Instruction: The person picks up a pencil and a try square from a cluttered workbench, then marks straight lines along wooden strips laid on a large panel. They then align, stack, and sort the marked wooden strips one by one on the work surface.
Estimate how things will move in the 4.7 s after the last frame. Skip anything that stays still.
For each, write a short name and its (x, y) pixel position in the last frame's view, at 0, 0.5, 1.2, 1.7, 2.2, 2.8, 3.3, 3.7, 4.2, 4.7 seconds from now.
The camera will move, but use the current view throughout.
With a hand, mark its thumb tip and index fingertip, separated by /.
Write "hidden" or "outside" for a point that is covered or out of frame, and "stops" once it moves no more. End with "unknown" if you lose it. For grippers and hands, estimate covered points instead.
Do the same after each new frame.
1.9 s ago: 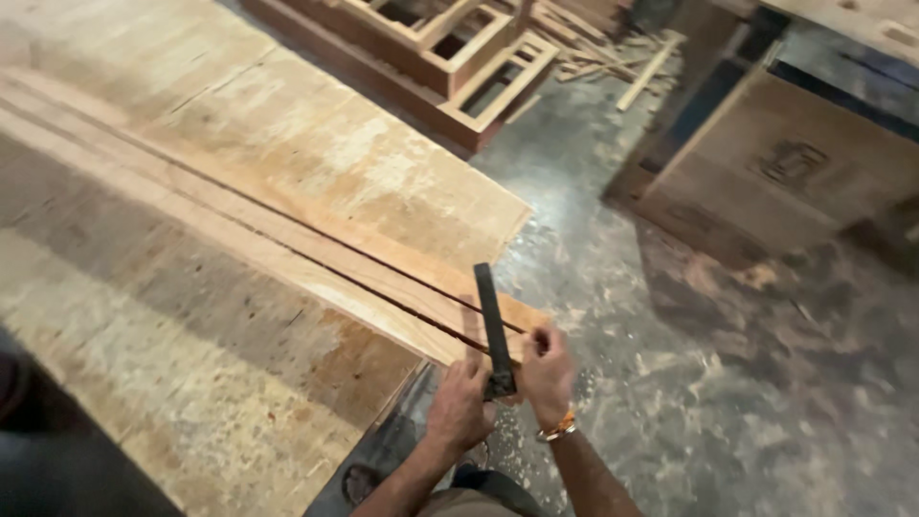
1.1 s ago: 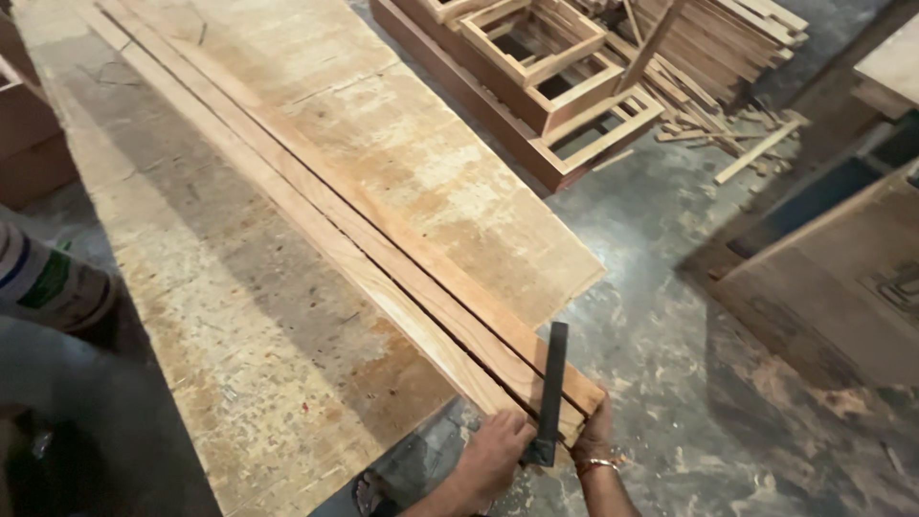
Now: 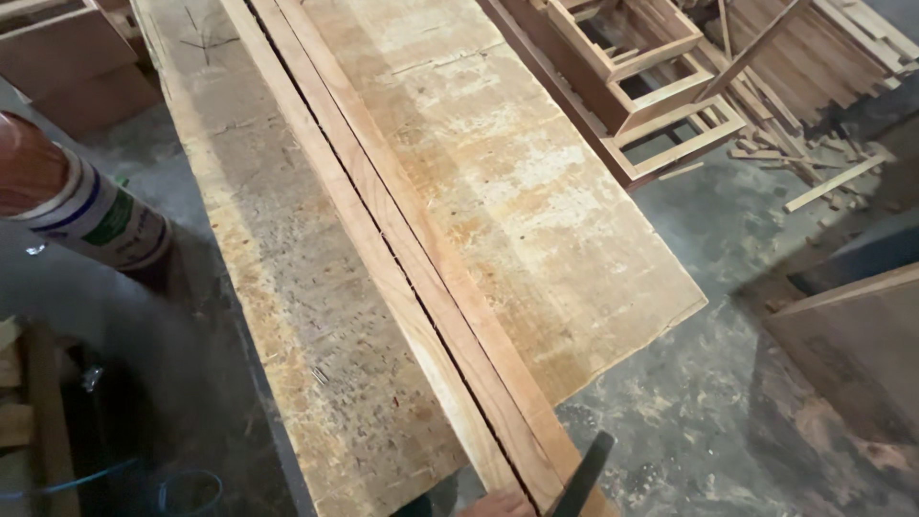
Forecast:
black try square: (583, 478) (552, 471) (478, 386) (470, 397) (436, 435) (397, 365) (428, 367) (479, 423) (494, 439) (495, 422)
pale grained wooden strip: (381, 266) (381, 266) (381, 266) (381, 266) (381, 266) (381, 266) (380, 268) (437, 353) (427, 342) (417, 322)
orange-toned wooden strip: (438, 251) (426, 254) (429, 249) (418, 221) stops
left hand: outside/(545, 508) (497, 514)/(509, 504) (429, 432)/(448, 416) (426, 442)/(439, 427) (389, 494)/(402, 470) (334, 404)/(359, 392) (365, 399)/(388, 386) (422, 440)/(432, 435) (431, 456)/(454, 454) (436, 443)/(453, 441)
right hand: (632, 461)/(600, 445) (595, 457)/(570, 445) (523, 404)/(511, 388) (523, 474)/(511, 465) outside/(494, 510) (431, 458)/(461, 449) (441, 453)/(469, 441) (418, 458)/(446, 453) (447, 460)/(447, 449) (463, 443)/(458, 434)

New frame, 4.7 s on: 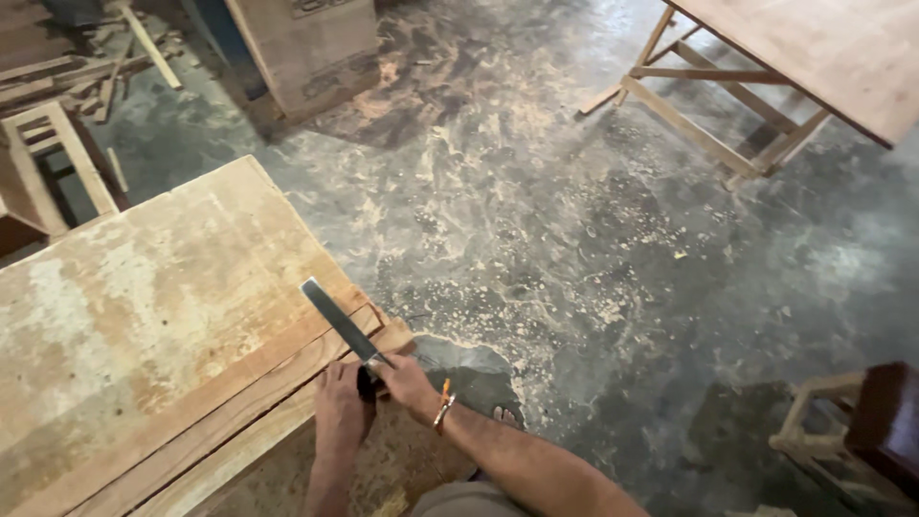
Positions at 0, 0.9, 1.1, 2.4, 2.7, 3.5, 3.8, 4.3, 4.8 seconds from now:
black try square: (346, 330) (353, 330) (355, 331) (259, 441) (252, 449) outside outside outside (343, 480)
pale grained wooden strip: (258, 438) outside outside outside outside outside outside outside outside
left hand: (369, 382)/(365, 366) (364, 391)/(355, 369) (372, 397)/(359, 378) (341, 443)/(313, 444) (341, 434)/(311, 439) outside outside (406, 492)/(384, 508) (413, 446)/(389, 459)
right hand: (369, 358)/(364, 365) (378, 360)/(370, 379) (376, 363)/(368, 377) (358, 393)/(337, 375) (370, 372)/(338, 356) (363, 438)/(394, 464) (407, 465)/(393, 478) (429, 426)/(391, 422) (430, 421)/(407, 413)

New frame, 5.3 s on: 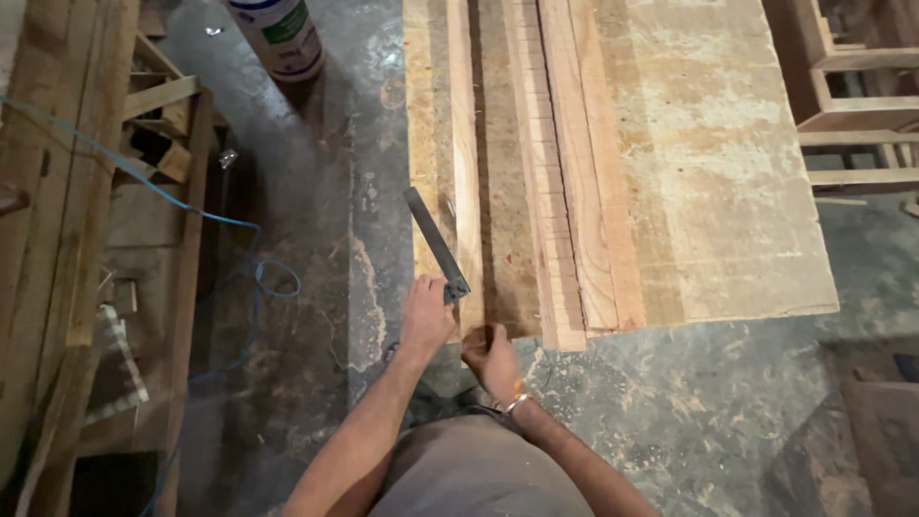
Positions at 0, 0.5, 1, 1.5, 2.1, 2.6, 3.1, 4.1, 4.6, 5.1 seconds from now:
black try square: (437, 247) (455, 229) (465, 249) stops
pale grained wooden strip: (465, 172) (485, 151) (511, 131) (612, 135) (713, 114) (741, 97) (711, 113) stops
orange-toned wooden strip: (609, 165) (609, 165) (609, 165) (609, 165) (609, 165) (609, 165) (609, 128) (657, 132) (695, 86) (675, 113)
left hand: (450, 305)/(445, 281) (480, 265)/(482, 256) (516, 189)/(527, 203) (607, 205)/(608, 212) (688, 193)/(689, 201) (662, 196)/(654, 184) (609, 220)/(597, 211) (612, 198)/(615, 203) (629, 170)/(656, 180) (675, 172)/(661, 174)
right hand: (464, 345)/(483, 325) (498, 295)/(500, 290) (513, 303)/(530, 308) (624, 315)/(628, 304) (682, 291)/(689, 288) (674, 246)/(695, 227) (604, 298)/(620, 271) (685, 274)/(655, 257) (844, 217)/(749, 195) (695, 230)/(678, 242)

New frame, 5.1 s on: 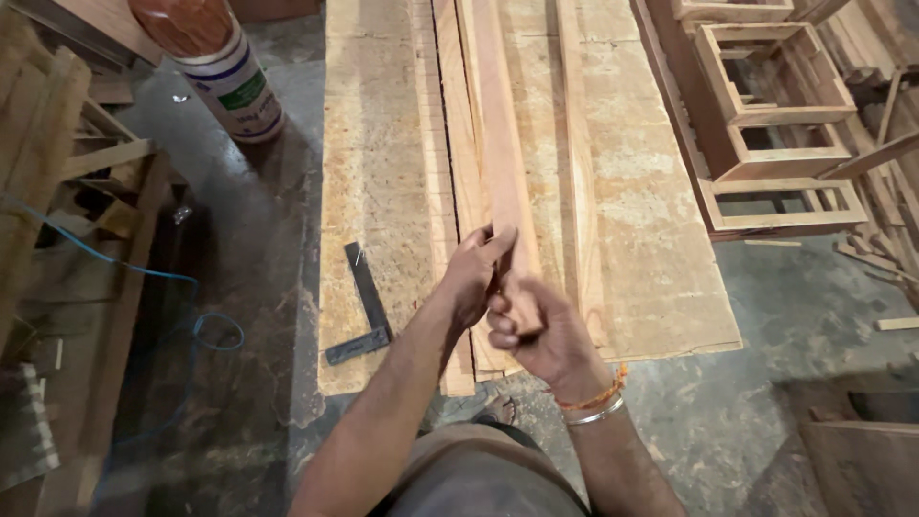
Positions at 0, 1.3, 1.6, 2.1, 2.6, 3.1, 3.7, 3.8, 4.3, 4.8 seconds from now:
orange-toned wooden strip: (505, 172) (427, 174) (393, 179) (391, 189) (398, 172) stops
pinkish grained wooden strip: (467, 172) (467, 172) (467, 172) (467, 172) (469, 193) (480, 175) (495, 165) (490, 175) (434, 150) (397, 144)
left hand: (512, 225)/(514, 226) (449, 231)/(455, 234) (426, 239)/(417, 239) (420, 264)/(407, 249) (463, 277)/(457, 275) (467, 204)/(488, 222) (498, 222)/(496, 214) (495, 226)/(487, 218) (443, 212)/(446, 224) (413, 199)/(418, 210)
right hand: (519, 278)/(506, 290) (435, 332)/(461, 312) (407, 333)/(440, 317) (410, 298)/(415, 277) (467, 314)/(496, 301) (507, 267)/(503, 240) (498, 280)/(501, 269) (492, 289)/(490, 286) (417, 315)/(442, 315) (398, 303)/(426, 295)

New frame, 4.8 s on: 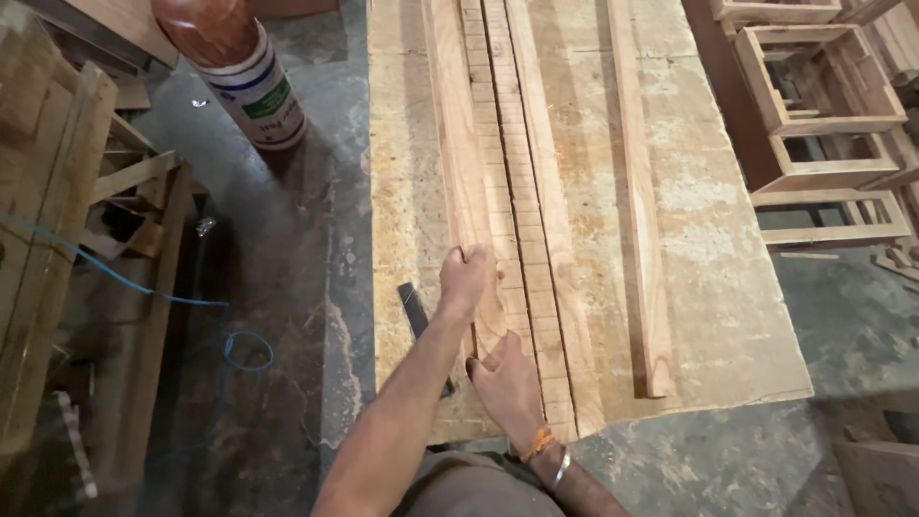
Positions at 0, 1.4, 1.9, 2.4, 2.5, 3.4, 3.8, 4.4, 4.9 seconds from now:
pinkish grained wooden strip: (465, 187) (458, 209) stops
light wooden strip: (554, 215) (575, 214) (621, 236) (642, 238) (649, 240) (642, 220) stops
yellowish splintered wooden strip: hidden hidden (598, 242) (598, 242) (598, 242) (556, 235) (556, 230) (563, 228) (622, 233)
left hand: (481, 246)/(485, 255) (551, 318)/(540, 309) (607, 257)/(617, 273) (649, 282)/(641, 268) (656, 283)/(646, 272) (543, 309)/(539, 311) (548, 314)/(542, 316) (554, 316)/(549, 318) (568, 281)/(579, 293)
right hand: (472, 363)/(501, 353) (594, 372)/(616, 356) (696, 353)/(646, 354) (693, 394)/(658, 393) (697, 392)/(667, 383) (565, 402)/(578, 395) (571, 403)/(590, 390) (571, 411)/(590, 396) (668, 392)/(643, 383)

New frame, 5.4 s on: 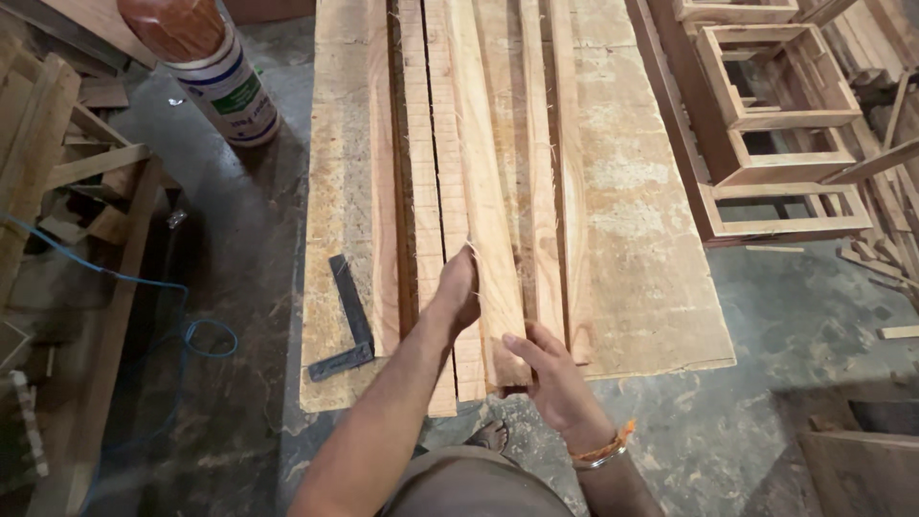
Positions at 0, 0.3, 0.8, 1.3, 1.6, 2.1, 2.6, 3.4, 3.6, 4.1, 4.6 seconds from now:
yellowish splintered wooden strip: (485, 194) (496, 188) (527, 200) (521, 194) stops
saw-marked wooden strip: (452, 201) (452, 201) (452, 201) (451, 203) (451, 207) (463, 200) (481, 204) (485, 187) (484, 184) (478, 181) (490, 205)
left hand: (478, 240)/(505, 245) (497, 274)/(517, 288) (504, 294)/(502, 297) (453, 287)/(452, 288) (452, 288)/(450, 287) (474, 269)/(458, 265) (501, 260)/(474, 244) (515, 255)/(469, 223) (512, 263)/(469, 228) (505, 257)/(468, 224) (516, 250)/(473, 216)
right hand: (507, 338)/(499, 327) (498, 370)/(524, 356) (513, 371)/(530, 358) (461, 386)/(478, 384) (459, 389)/(482, 368) (500, 339)/(481, 356) (504, 342)/(492, 376) (509, 362)/(516, 393) (516, 362)/(506, 387) (504, 363)/(507, 390) (505, 366)/(503, 392)

